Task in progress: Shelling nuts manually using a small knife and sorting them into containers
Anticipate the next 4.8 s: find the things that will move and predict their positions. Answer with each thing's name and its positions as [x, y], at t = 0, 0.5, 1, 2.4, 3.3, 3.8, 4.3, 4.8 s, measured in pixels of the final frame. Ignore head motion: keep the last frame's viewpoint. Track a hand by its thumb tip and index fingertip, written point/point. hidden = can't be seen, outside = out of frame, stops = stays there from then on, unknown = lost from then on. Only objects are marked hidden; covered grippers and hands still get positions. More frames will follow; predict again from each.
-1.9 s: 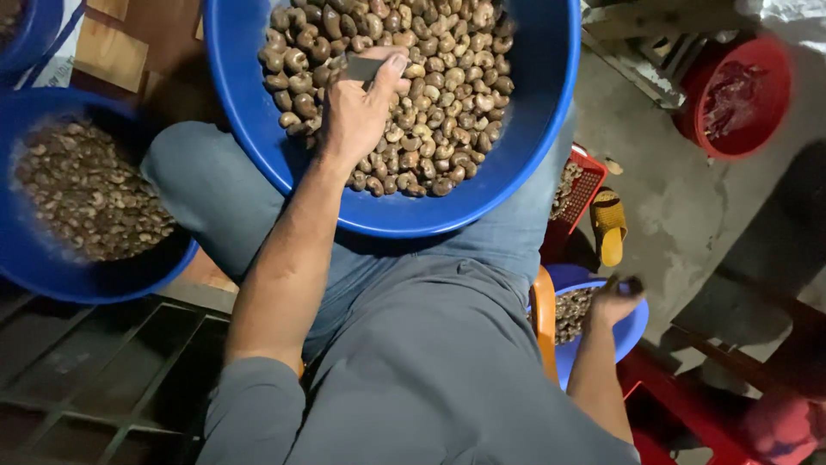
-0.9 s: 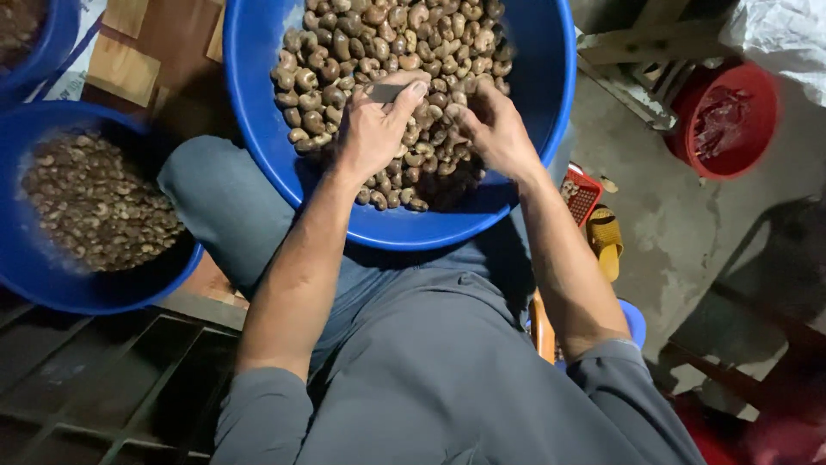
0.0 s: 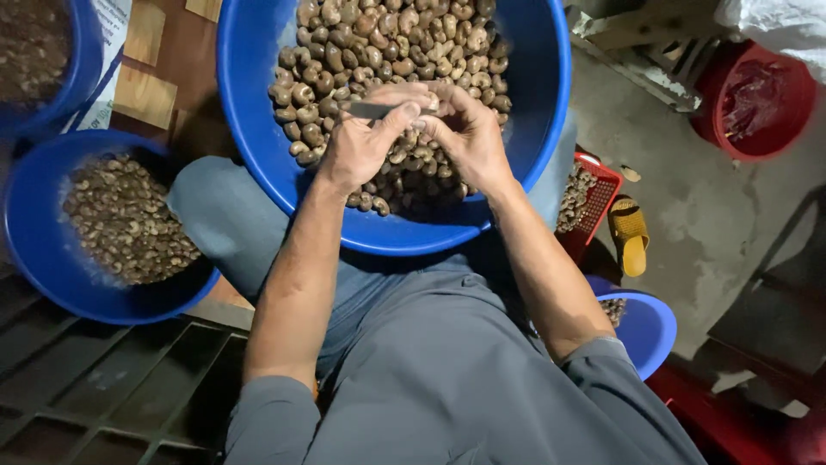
small flat knife: [374, 111] [375, 110] [372, 109] [368, 109] [353, 97] [361, 98] [345, 93] [351, 93]
left hand: [411, 108]/[426, 97] [413, 106]/[423, 96] [414, 102]/[423, 97] [419, 101]/[429, 90] [387, 86]/[399, 75] [394, 93]/[403, 83] [377, 84]/[388, 74] [381, 86]/[388, 73]
right hand: [413, 123]/[419, 93] [412, 126]/[427, 96] [414, 126]/[431, 97] [428, 113]/[419, 82] [661, 227]/[652, 226] [650, 268]/[664, 260] [427, 122]/[413, 107] [422, 118]/[423, 104]

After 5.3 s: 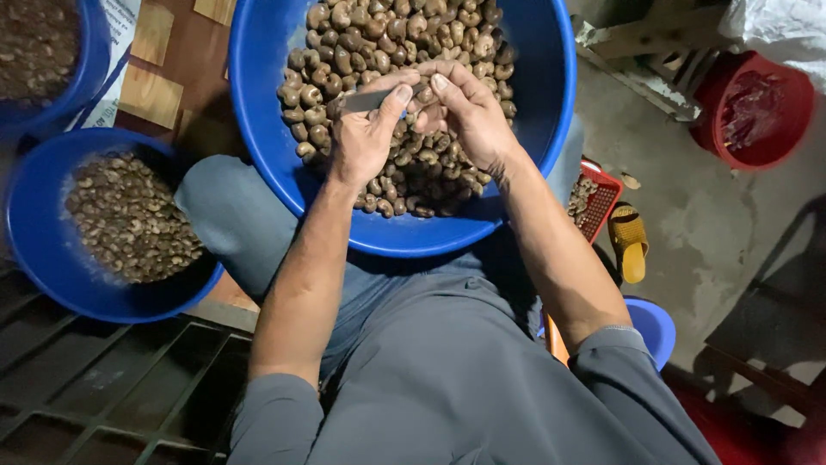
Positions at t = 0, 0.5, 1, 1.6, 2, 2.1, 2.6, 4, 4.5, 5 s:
right hand: [434, 81]/[417, 73] [421, 104]/[413, 71] [415, 110]/[419, 76] [417, 106]/[441, 107] [418, 105]/[434, 102] [418, 106]/[431, 93] [415, 107]/[419, 76] [574, 145]/[576, 135] [623, 318]/[615, 324] [656, 184]/[673, 168]

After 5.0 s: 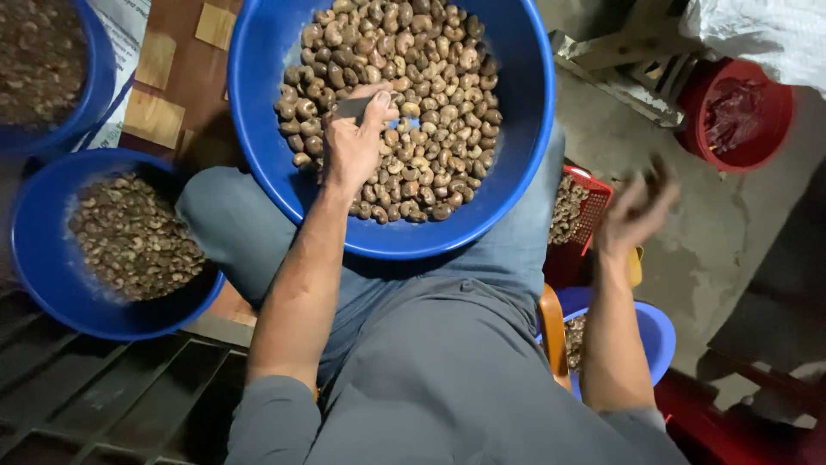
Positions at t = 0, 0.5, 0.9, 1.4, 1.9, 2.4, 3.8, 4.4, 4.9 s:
brown cashew nut: hidden hidden hidden [409, 93] [396, 100] [392, 106] [400, 93] [389, 92] [391, 99]
left hand: [380, 97]/[391, 89] [370, 93]/[381, 80] [370, 85]/[377, 77] [373, 88]/[378, 79] [384, 95]/[390, 90] [381, 96]/[387, 90] [391, 95]/[396, 89] [377, 90]/[386, 82] [384, 89]/[390, 80]
right hand: [635, 180]/[649, 165] [407, 76]/[402, 22] [410, 111]/[405, 105] [409, 98]/[409, 88] [399, 104]/[398, 82] [391, 115]/[390, 89] [390, 102]/[397, 83] [387, 104]/[394, 79] [388, 100]/[386, 80]

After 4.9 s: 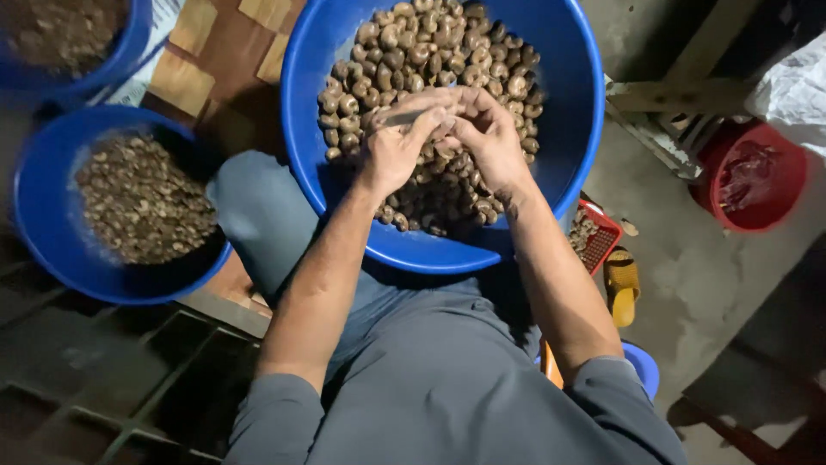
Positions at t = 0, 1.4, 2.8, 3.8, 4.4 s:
small flat knife: [404, 118] [400, 114] [396, 120] [388, 117] [387, 118]
left hand: [445, 111]/[451, 103] [427, 113]/[432, 98] [428, 109]/[434, 101] [428, 105]/[433, 97] [426, 105]/[435, 93]
right hand: [441, 119]/[442, 99] [659, 305]/[668, 295] [439, 116]/[439, 99] [436, 118]/[444, 99] [445, 110]/[443, 97]

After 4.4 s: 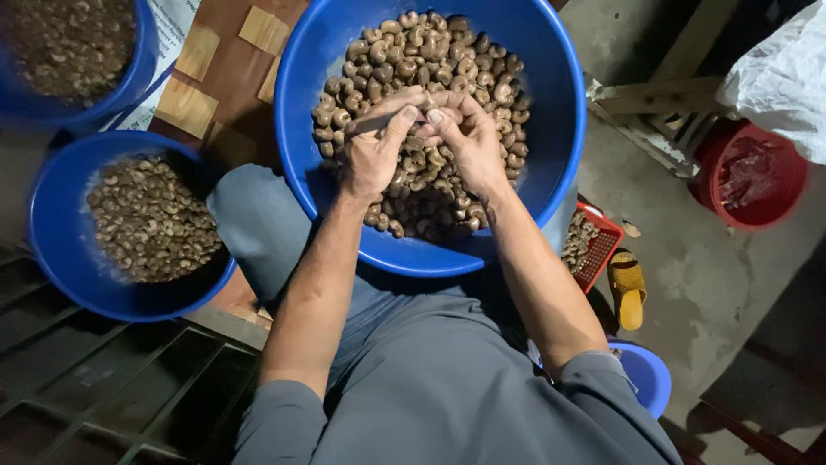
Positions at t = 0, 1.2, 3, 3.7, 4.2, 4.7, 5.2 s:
brown cashew nut: hidden hidden hidden hidden [419, 120] [427, 104] [426, 106]
right hand: [432, 113]/[430, 101] [424, 123]/[434, 99] [615, 346]/[625, 352] [422, 151]/[415, 123] [420, 127]/[412, 113] [426, 119]/[428, 89] [419, 120]/[433, 98]

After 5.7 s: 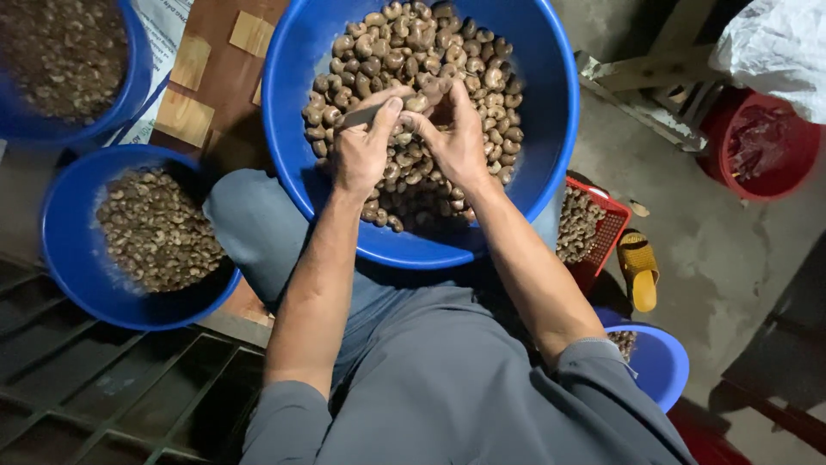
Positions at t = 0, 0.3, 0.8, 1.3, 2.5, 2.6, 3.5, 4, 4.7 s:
right hand: [402, 114]/[426, 103] [405, 108]/[430, 98] [408, 111]/[426, 99] [404, 112]/[419, 96] [427, 98]/[422, 91] [428, 97]/[421, 89] [691, 255]/[685, 264] [651, 312]/[658, 318] [420, 112]/[430, 101]

